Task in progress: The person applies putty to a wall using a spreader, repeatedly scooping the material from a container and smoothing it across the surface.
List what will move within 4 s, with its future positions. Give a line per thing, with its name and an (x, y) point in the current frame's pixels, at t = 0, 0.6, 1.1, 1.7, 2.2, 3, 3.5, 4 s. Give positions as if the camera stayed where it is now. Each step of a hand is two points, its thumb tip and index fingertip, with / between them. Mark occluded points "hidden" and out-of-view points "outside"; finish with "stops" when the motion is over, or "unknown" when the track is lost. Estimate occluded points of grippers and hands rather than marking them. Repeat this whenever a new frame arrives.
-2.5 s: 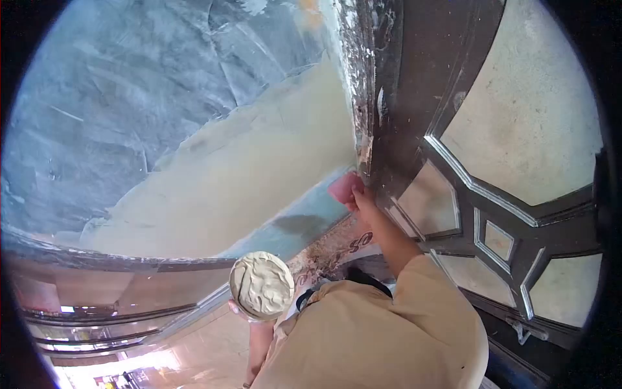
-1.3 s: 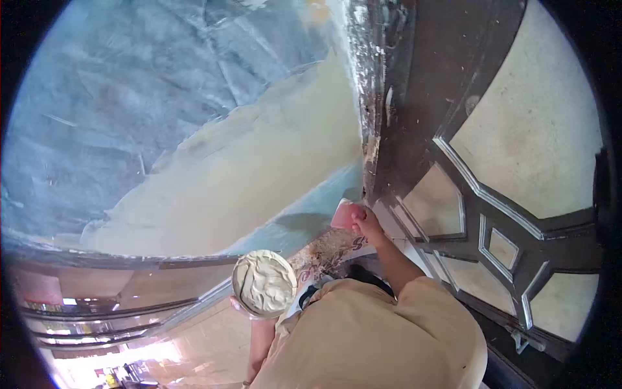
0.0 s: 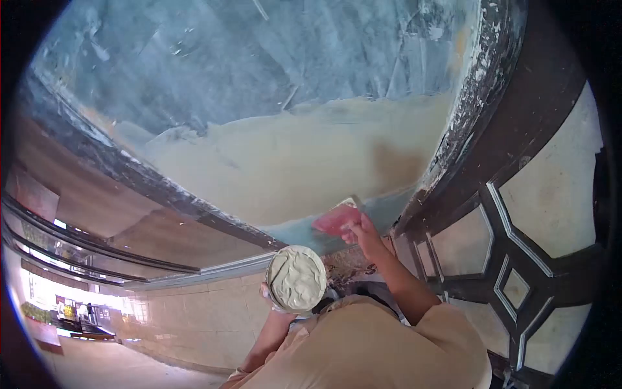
round container of putty: (296, 279) (241, 291) (233, 292) (225, 293) (232, 295) (261, 294) (302, 277) (332, 268)
red putty spreader: (336, 219) (310, 235) (294, 249) (287, 247) (277, 196) (334, 235) (364, 212) (394, 152)
left hand: (257, 285)/(294, 253) (207, 297)/(237, 268) unknown
right hand: (349, 221)/(347, 217) (321, 239)/(319, 242) (300, 250)/(300, 254) (294, 250)/(293, 254) (285, 202)/(284, 208) (343, 236)/(339, 243) (374, 215)/(372, 216) (407, 162)/(404, 179)

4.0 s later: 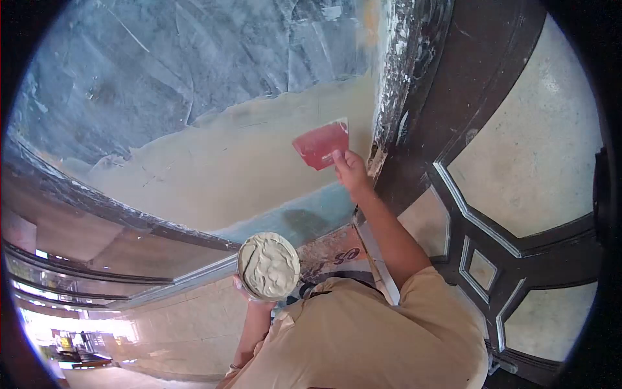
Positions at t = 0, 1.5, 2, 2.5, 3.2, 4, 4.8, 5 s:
round container of putty: (268, 266) (280, 264) (266, 261) (254, 262) (233, 272) (214, 271) (159, 280) (147, 286)
red putty spreader: (322, 144) (348, 188) (322, 187) (290, 235) (257, 230) (245, 185) (205, 247) (186, 248)
left hand: (229, 276)/(255, 242) (238, 272)/(268, 239) (225, 272)/(253, 238) (209, 275)/(232, 241) (189, 290)/(212, 245) (175, 276)/(207, 242) (148, 314)/(147, 259) (157, 325)/(136, 264)
right hand: (336, 152)/(337, 169) (356, 194)/(351, 203) (341, 190)/(340, 191) (285, 205)/(284, 211) (260, 208)/(258, 215) (262, 155)/(257, 164) (202, 224)/(199, 222) (188, 228)/(184, 220)

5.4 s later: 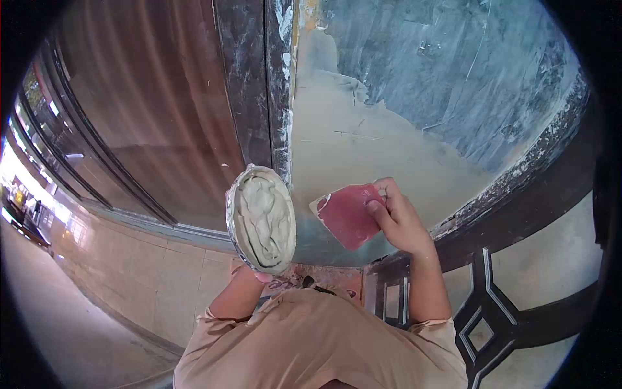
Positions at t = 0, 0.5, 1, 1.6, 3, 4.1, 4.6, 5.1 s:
round container of putty: (261, 220) (249, 228) (258, 232) (299, 227) (349, 237) (281, 234) (274, 232) (268, 229)
red putty spreader: (349, 214) (319, 219) (316, 191) (347, 176) (438, 197) (367, 140) (361, 143) (361, 148)
left hand: (243, 206)/(253, 180) (211, 205)/(223, 175) (223, 233)/(235, 177) (288, 247)/(294, 184) (311, 223)/(348, 208) (240, 220)/(282, 208) (237, 215)/(279, 207) (233, 213)/(278, 207)
right hand: (370, 203)/(372, 191) (356, 226)/(343, 213) (340, 209)/(334, 202) (369, 195)/(367, 192) (450, 203)/(457, 189) (393, 153)/(388, 130) (383, 157)/(375, 135) (378, 158)/(374, 132)

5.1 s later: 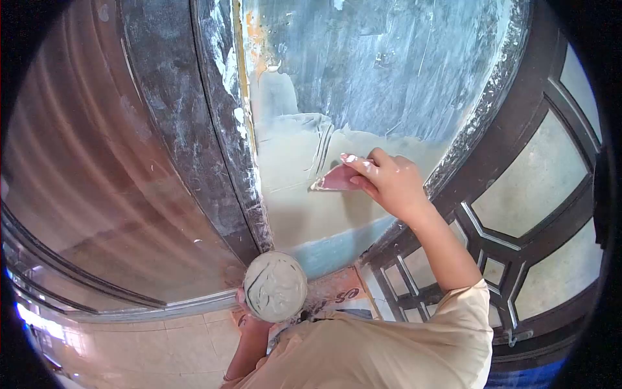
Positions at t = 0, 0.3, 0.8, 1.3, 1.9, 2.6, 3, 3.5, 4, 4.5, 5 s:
round container of putty: (275, 287) (278, 285) (278, 284) (277, 284) (278, 289) (276, 295) (272, 297) (267, 299) stops
red putty spreader: (338, 178) (378, 100) (341, 176) (374, 98) (384, 107) (339, 140) (321, 177) (304, 197) (293, 218) (300, 238) (304, 223)
left hand: (236, 289)/(271, 261) (238, 287)/(271, 260) (236, 287)/(275, 260) (236, 287)/(271, 260) (238, 293)/(274, 266) (233, 301)/(269, 273) (232, 302)/(259, 278) (230, 307)/(252, 282) (231, 310)/(248, 291) (221, 310)/(251, 280) unknown
right hand: (357, 181)/(346, 159) (397, 105)/(401, 74) (354, 173)/(367, 160) (377, 96)/(404, 88) (376, 114)/(405, 109) (342, 150)/(368, 137) (325, 178)/(345, 162) (315, 195)/(324, 186) (300, 222)/(307, 218) (313, 234)/(310, 231) (321, 225)/(315, 219)

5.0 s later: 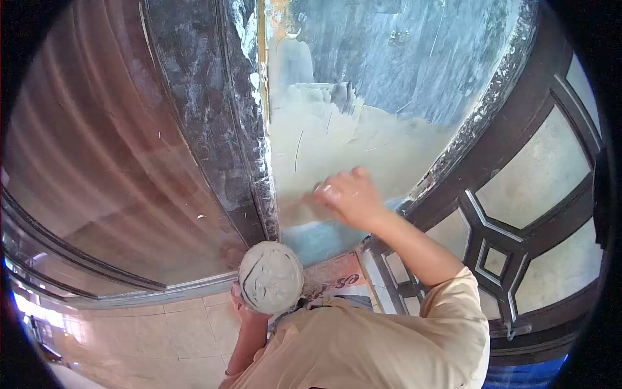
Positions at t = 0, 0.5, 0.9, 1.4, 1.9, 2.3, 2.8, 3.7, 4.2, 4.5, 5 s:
round container of putty: (267, 278) (269, 277) (272, 275) (274, 276) (277, 277) (276, 278) (274, 278) (280, 276) (310, 272) (338, 257) (369, 249)
red putty spreader: (312, 197) (317, 173) (350, 101) (390, 104) (386, 118) (352, 93) (405, 96) (386, 195) (412, 168) (409, 216) (403, 192)
right hand: (329, 201)/(324, 194) (340, 166)/(345, 155) (372, 110)/(373, 97) (408, 109)/(412, 102) (401, 119)/(408, 113) (370, 92)/(372, 78) (424, 99)/(428, 93) (398, 199)/(397, 196) (422, 172)/(421, 167) (420, 215)/(417, 212) (415, 193)/(414, 189)

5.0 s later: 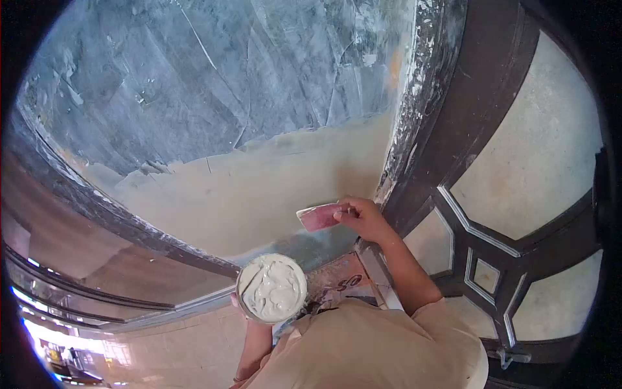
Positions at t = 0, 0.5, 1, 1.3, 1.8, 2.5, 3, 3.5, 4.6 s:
round container of putty: (271, 288) (284, 284) (272, 279) (259, 283) (257, 281) (266, 279) (256, 267) (260, 263) (255, 273)
red putty spreader: (321, 216) (344, 157) (328, 193) (301, 164) (290, 179) (353, 161) (333, 226) (306, 248) (303, 243)
left hand: (227, 295)/(257, 261) (239, 292)/(270, 258) (226, 282)/(263, 252) (216, 280)/(250, 254) (212, 280)/(249, 253) (220, 278)/(258, 251) (207, 271)/(245, 238) (209, 265)/(246, 233) (210, 271)/(241, 244)
right hand: (337, 215)/(339, 209) (355, 156)/(363, 154) (344, 194)/(345, 189) (315, 163)/(321, 162) (302, 174)/(322, 161) (365, 163)/(365, 159) (319, 214)/(310, 229) (297, 220)/(297, 225) (292, 219)/(296, 218)

